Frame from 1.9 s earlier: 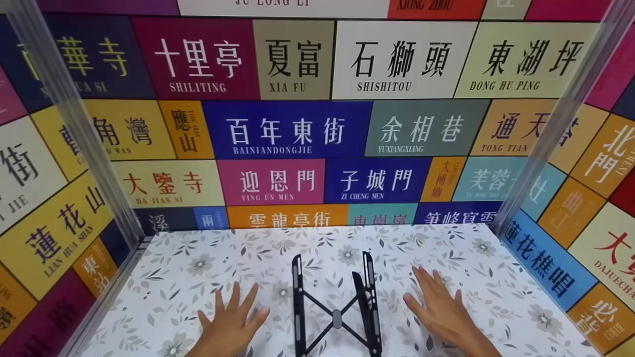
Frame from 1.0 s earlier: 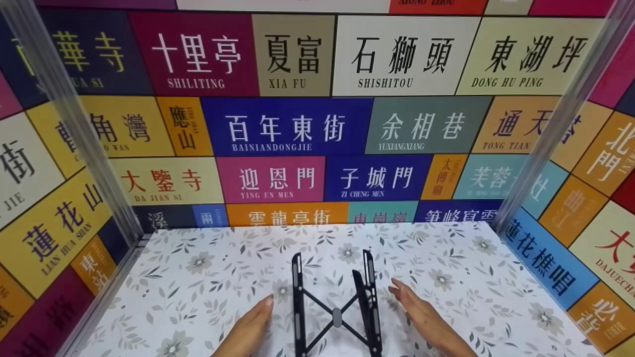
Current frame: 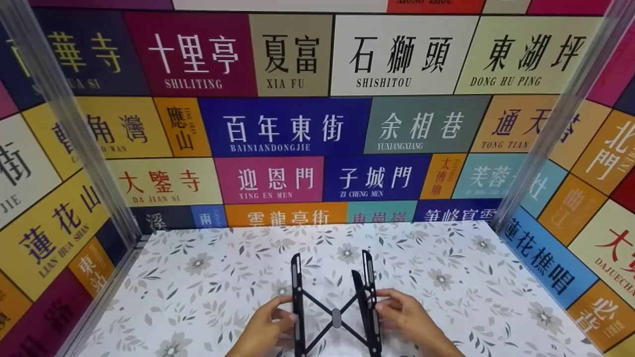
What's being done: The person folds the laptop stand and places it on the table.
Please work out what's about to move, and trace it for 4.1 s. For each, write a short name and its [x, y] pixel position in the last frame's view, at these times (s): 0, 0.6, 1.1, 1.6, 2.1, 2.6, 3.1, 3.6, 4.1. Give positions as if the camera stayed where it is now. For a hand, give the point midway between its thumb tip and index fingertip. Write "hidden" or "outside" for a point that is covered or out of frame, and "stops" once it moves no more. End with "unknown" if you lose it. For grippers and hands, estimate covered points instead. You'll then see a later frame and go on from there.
left hand: [302, 303] [302, 304] [301, 305] [305, 305] [305, 306] [305, 304] [307, 306] [311, 306] [315, 308]
right hand: [380, 294] [379, 298] [378, 299] [377, 302] [376, 304] [376, 306] [375, 307] [373, 308] [368, 309]

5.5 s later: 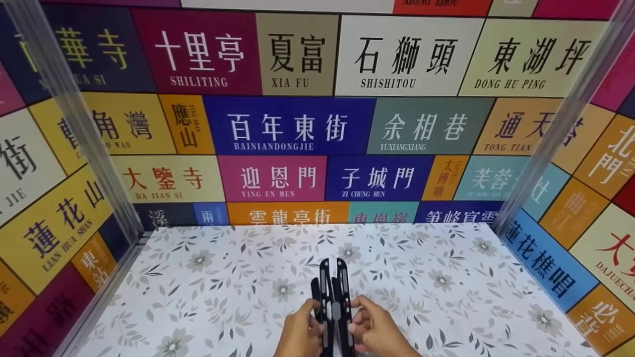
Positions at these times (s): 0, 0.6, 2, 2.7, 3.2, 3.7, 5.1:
left hand: [328, 312] [331, 315] [344, 332] [344, 334] [343, 334] stops
right hand: [353, 313] [348, 313] [330, 265] [329, 270] [332, 270] [336, 271] [350, 275]

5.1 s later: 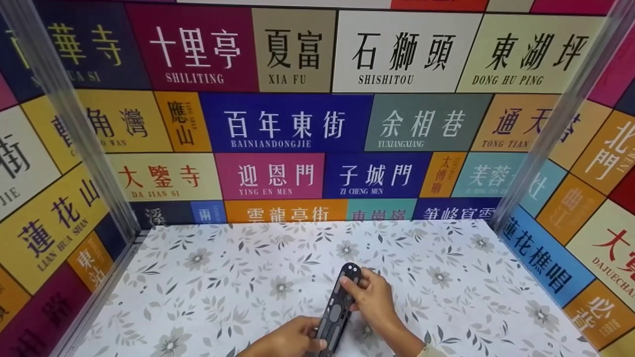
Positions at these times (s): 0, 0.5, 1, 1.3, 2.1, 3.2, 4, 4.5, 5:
left hand: [337, 332] [335, 334] [331, 326] [328, 324] [325, 319] [294, 344] [300, 339] [296, 341] [294, 339]
right hand: [348, 273] [354, 275] [356, 276] [358, 276] [361, 280] [368, 296] [369, 301] [373, 305] [374, 309]

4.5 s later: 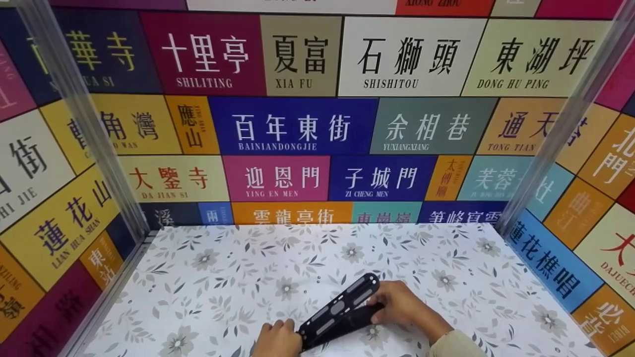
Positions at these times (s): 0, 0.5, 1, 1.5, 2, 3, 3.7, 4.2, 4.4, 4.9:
left hand: [301, 342] [298, 339] [295, 329] [296, 322] [297, 311] [300, 300] [303, 292] [308, 301] [319, 306] [322, 304]
right hand: [377, 307] [379, 311] [380, 315] [381, 318] [382, 323] [377, 334] [376, 337] [380, 323] [381, 323] [378, 330]

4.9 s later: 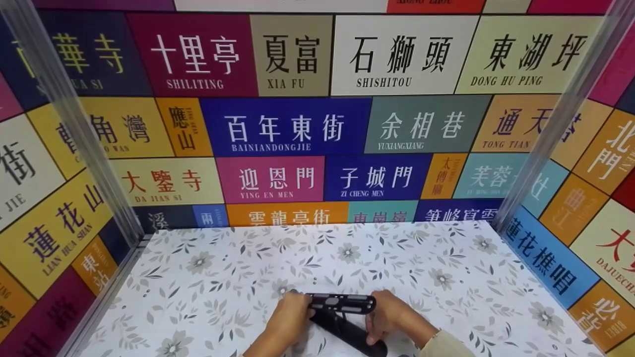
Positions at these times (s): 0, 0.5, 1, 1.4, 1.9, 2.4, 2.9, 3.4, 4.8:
right hand: [375, 331] [374, 333] [372, 336] [370, 340] [364, 346] [355, 343] [348, 348] [341, 349] [357, 301]

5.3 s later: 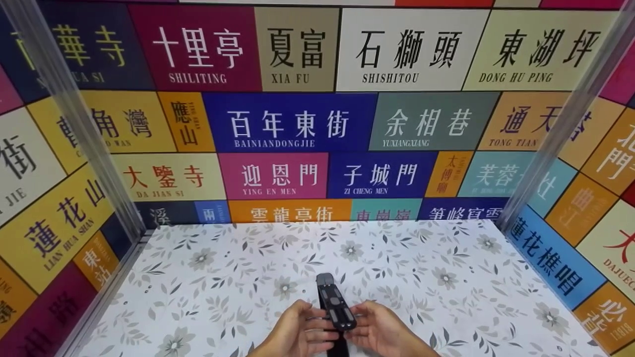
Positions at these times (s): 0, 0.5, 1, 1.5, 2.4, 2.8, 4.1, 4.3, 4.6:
left hand: [326, 307] [325, 298] [322, 287] [319, 285] [324, 307] [329, 314] [344, 340] stops
right hand: [358, 304] [358, 297] [354, 285] [351, 284] [347, 311] [346, 315] [344, 336] stops

